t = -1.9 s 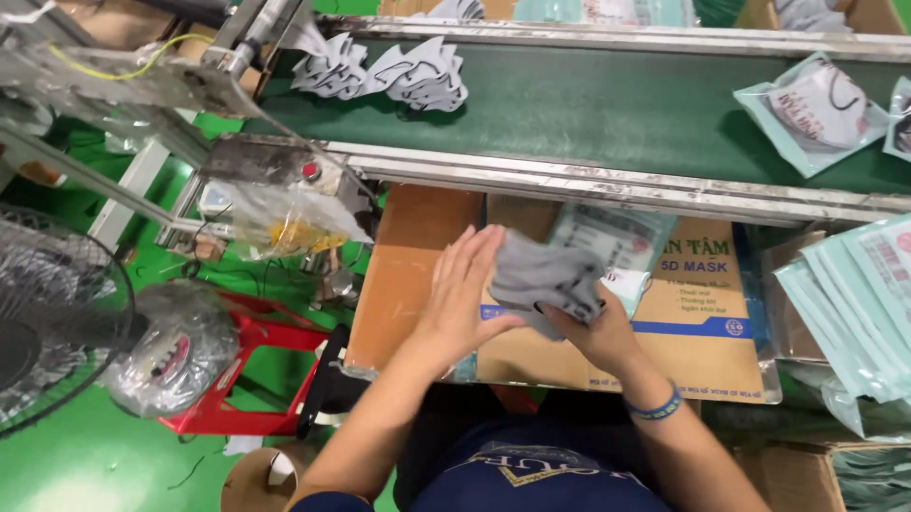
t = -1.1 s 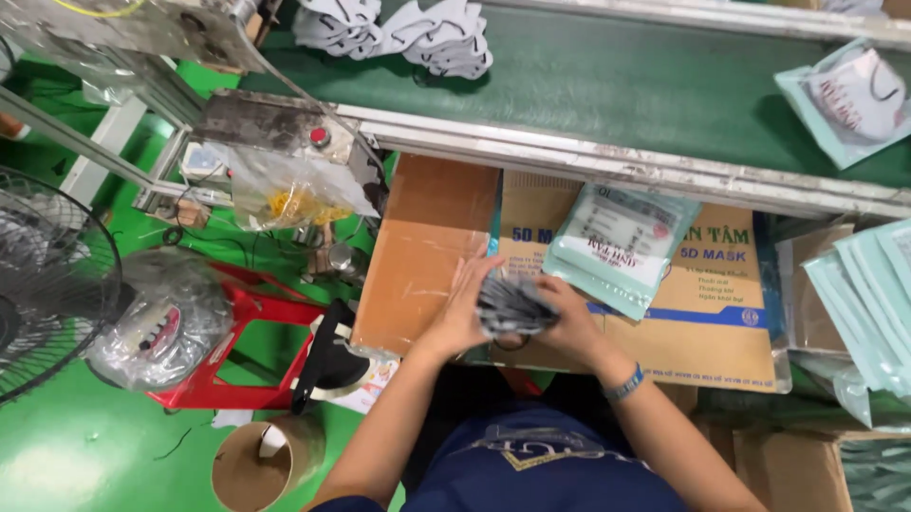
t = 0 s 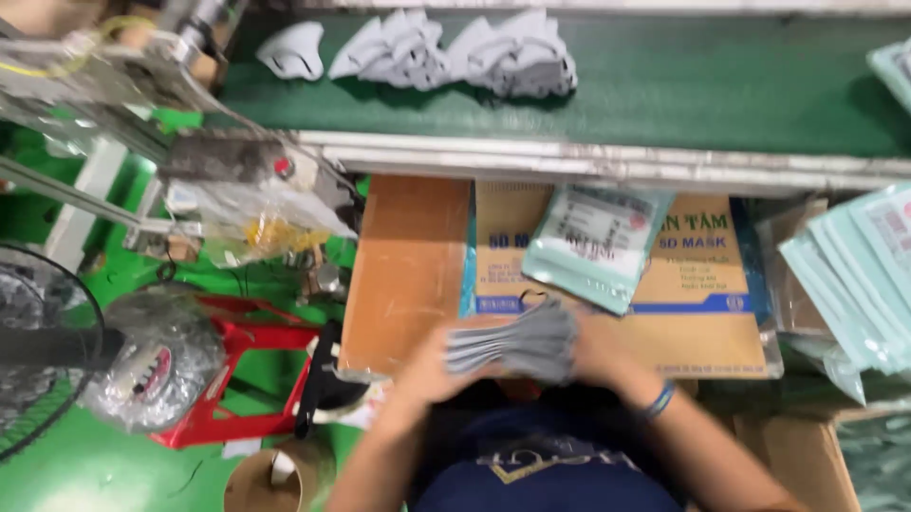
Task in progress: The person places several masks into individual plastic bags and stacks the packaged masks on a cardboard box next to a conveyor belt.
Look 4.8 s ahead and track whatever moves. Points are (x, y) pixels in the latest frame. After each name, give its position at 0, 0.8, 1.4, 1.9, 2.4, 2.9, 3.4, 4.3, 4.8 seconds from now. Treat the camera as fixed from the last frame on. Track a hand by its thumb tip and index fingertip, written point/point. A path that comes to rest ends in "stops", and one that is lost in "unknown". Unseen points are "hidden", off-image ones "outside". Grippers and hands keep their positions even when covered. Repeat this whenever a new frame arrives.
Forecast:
stack of grey masks: (515, 344) (556, 335) (556, 282) (595, 386) (610, 350) (803, 83) stops
stack of grey masks: (512, 57) (512, 57) (512, 57) (512, 57) (512, 57) (532, 56) (612, 151) (503, 321) (504, 326)
teal plastic mask bag: (595, 245) (598, 246) (557, 280) (596, 377) (609, 337) (803, 74) stops
left hand: (490, 356)/(500, 321) (537, 339)/(549, 311) (543, 308)/(555, 295) (559, 347)/(550, 321) (569, 315)/(573, 298) (540, 113)/(545, 46) (622, 199)/(601, 160) (496, 355)/(494, 292) (490, 332)/(496, 304)
right hand: (544, 303)/(542, 279) (590, 265)/(576, 259) (535, 345)/(526, 302) (591, 341)/(582, 332) (639, 306)/(628, 291) outside (572, 248)/(585, 207) (529, 340)/(514, 295) (567, 309)/(567, 297)

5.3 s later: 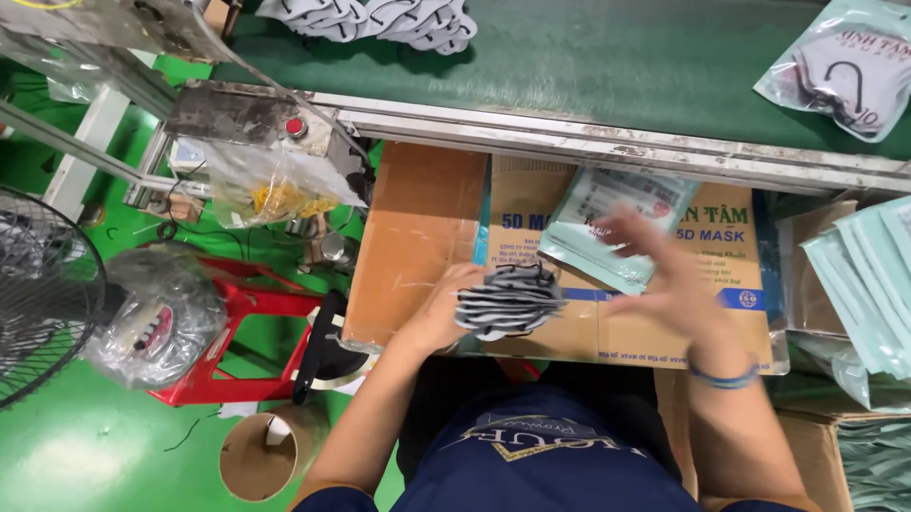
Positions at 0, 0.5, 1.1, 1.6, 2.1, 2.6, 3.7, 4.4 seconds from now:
stack of grey masks: (508, 300) (544, 292) (538, 321) (587, 334) (586, 253) (590, 380) (780, 53) (780, 53)
stack of grey masks: (423, 21) (423, 21) (423, 21) (423, 21) (423, 21) (423, 21) (555, 41) (644, 170)
teal plastic mask bag: (619, 223) (619, 223) (612, 229) (615, 228) (618, 254) (590, 376) (762, 54) (762, 54)
left hand: (489, 312)/(495, 276) (520, 309)/(521, 256) (522, 321)/(535, 276) (565, 332)/(598, 297) (556, 273)/(555, 257) (580, 377)/(575, 366) (585, 81)/(591, 2) (644, 210)/(625, 158)
right hand: (607, 305)/(612, 222) (538, 310)/(537, 283) (598, 284)/(596, 264) (610, 239)/(600, 233) (559, 294)/(565, 249) (597, 375)/(589, 352) (812, 284)/(817, 272) (587, 244)/(619, 200)

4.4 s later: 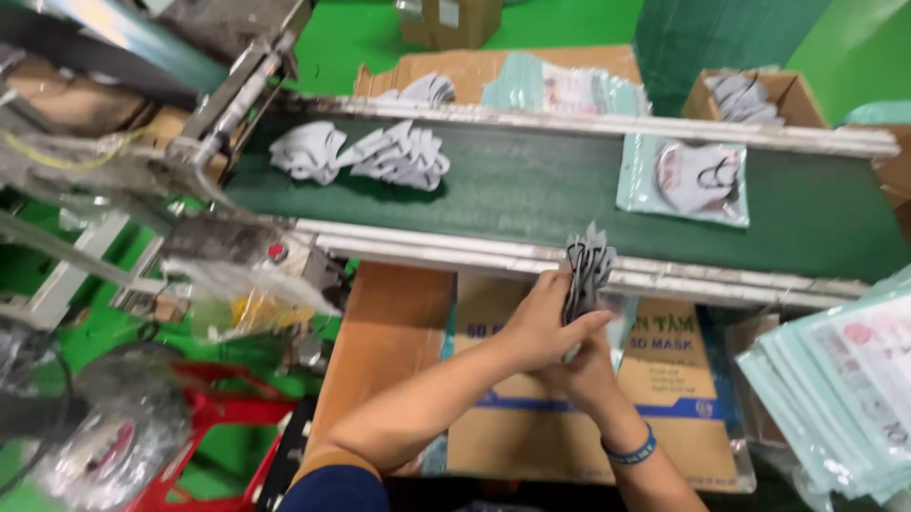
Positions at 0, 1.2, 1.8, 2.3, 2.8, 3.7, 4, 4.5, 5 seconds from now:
stack of grey masks: (587, 277) (485, 403) (495, 449) (519, 470) (534, 470) (547, 369) (533, 497) (540, 489) (721, 204)
teal plastic mask bag: (570, 337) (570, 337) (570, 337) (572, 341) (570, 330) (555, 363) (535, 489) (542, 474) (706, 209)
left hand: (588, 316)/(569, 267) (482, 443)/(484, 372) (471, 485)/(480, 419) (517, 468)/(532, 401) (536, 463)/(550, 422) (513, 408)/(528, 394) (540, 492)/(544, 458) (509, 454)/(511, 441) (576, 195)/(564, 134)
right hand: (540, 347)/(566, 305) (493, 439)/(501, 384) (499, 476)/(494, 449) (545, 401)/(546, 380) (550, 368)/(536, 347) (505, 438)/(503, 390) (521, 468)/(529, 405) (552, 447)/(548, 438) (727, 406)/(735, 393)

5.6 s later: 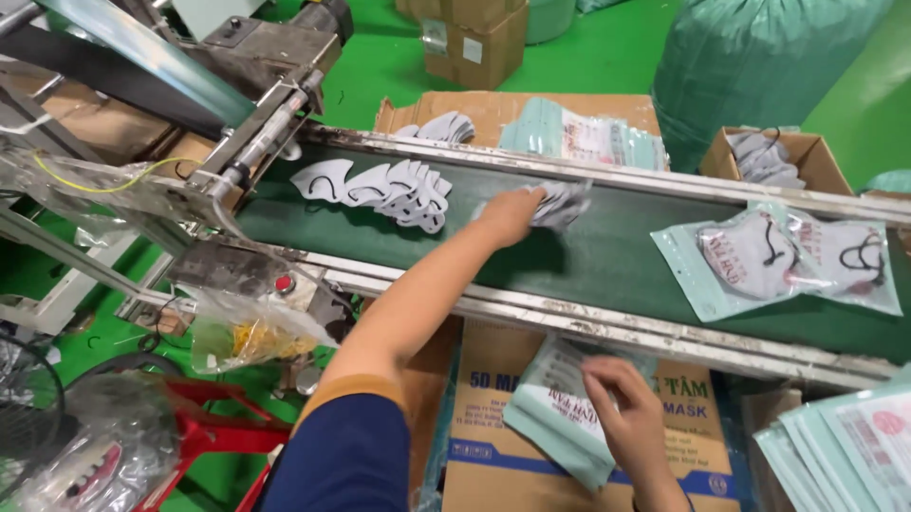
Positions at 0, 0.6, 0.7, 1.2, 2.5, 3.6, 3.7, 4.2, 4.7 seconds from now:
stack of grey masks: (552, 205) outside outside (489, 488) (468, 492) (491, 445) (492, 433) outside outside
teal plastic mask bag: (574, 408) (574, 408) (574, 408) (574, 408) (574, 408) (567, 418) (568, 429) outside outside
left hand: (530, 220)/(539, 204) (507, 476)/(491, 394) outside/(522, 480) (479, 489)/(480, 430) (455, 475)/(464, 436) (486, 432)/(501, 400) (494, 421)/(502, 395) outside unknown
right hand: (594, 380)/(592, 372) outside/(534, 499) outside/(528, 509) (498, 498)/(500, 442) (560, 467)/(555, 440) (543, 423)/(538, 401) (525, 431)/(528, 397) outside/(530, 478) (575, 509)/(575, 496)

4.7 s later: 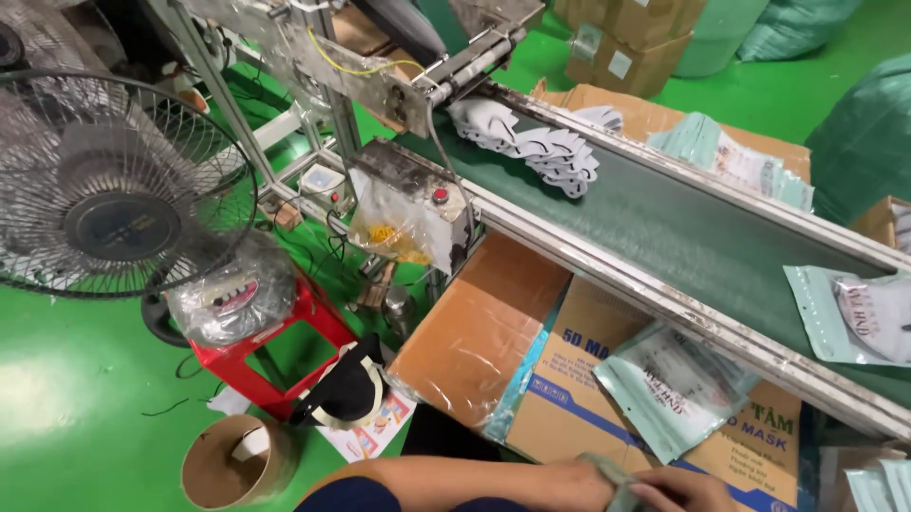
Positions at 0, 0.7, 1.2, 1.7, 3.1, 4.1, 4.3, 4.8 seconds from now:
stack of grey masks: (618, 490) (636, 502) outside stops
stack of grey masks: (558, 158) (558, 158) (558, 158) (616, 173) (582, 416) (612, 461) (618, 466) (619, 404)
teal plastic mask bag: (615, 486) (636, 487) (900, 333) stops
teal plastic mask bag: (675, 387) (675, 387) (675, 387) (675, 387) (675, 387) (683, 384) (695, 376) (684, 419)
right hand: (635, 487)/(636, 477) (694, 470)/(693, 461) outside (734, 426)/(736, 421) (582, 421)/(602, 382) (657, 421)/(660, 416) (681, 409)/(684, 396) (675, 404)/(665, 390)

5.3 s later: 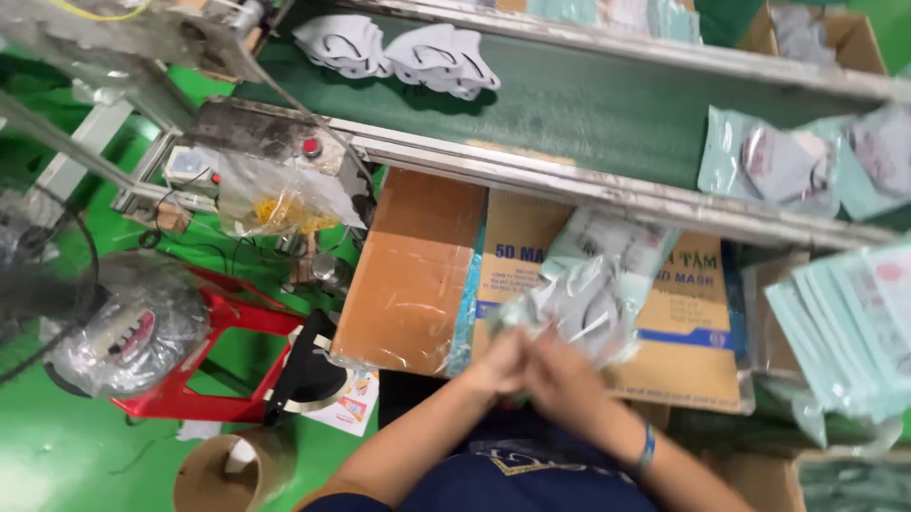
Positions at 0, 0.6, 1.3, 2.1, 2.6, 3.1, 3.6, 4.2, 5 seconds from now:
stack of grey masks: (581, 306) (562, 394) (719, 240) (730, 101) stops
stack of grey masks: (441, 60) (441, 60) (441, 60) (580, 91) (607, 283) (560, 326) (571, 339) (525, 298) (557, 402)
teal plastic mask bag: (572, 306) (560, 386) (708, 224) (720, 107) stops
teal plastic mask bag: hidden (629, 275) (629, 275) (629, 275) (629, 275) (629, 275) (629, 275) (638, 275) (588, 269)
left hand: (549, 344)/(562, 333) (547, 391)/(545, 355) (661, 180)/(646, 175) (559, 107)/(552, 66) (579, 297)/(570, 213) (542, 343)/(552, 298) (553, 361)/(559, 305) (518, 319)/(521, 293) (546, 398)/(557, 373)
right hand: (542, 361)/(538, 335) (579, 373)/(575, 366) (800, 328)/(811, 302) (649, 249)/(641, 237) (605, 321)/(607, 304) (558, 348)/(567, 306) (562, 356)/(572, 318) (634, 304)/(633, 281) (575, 319)/(580, 303)

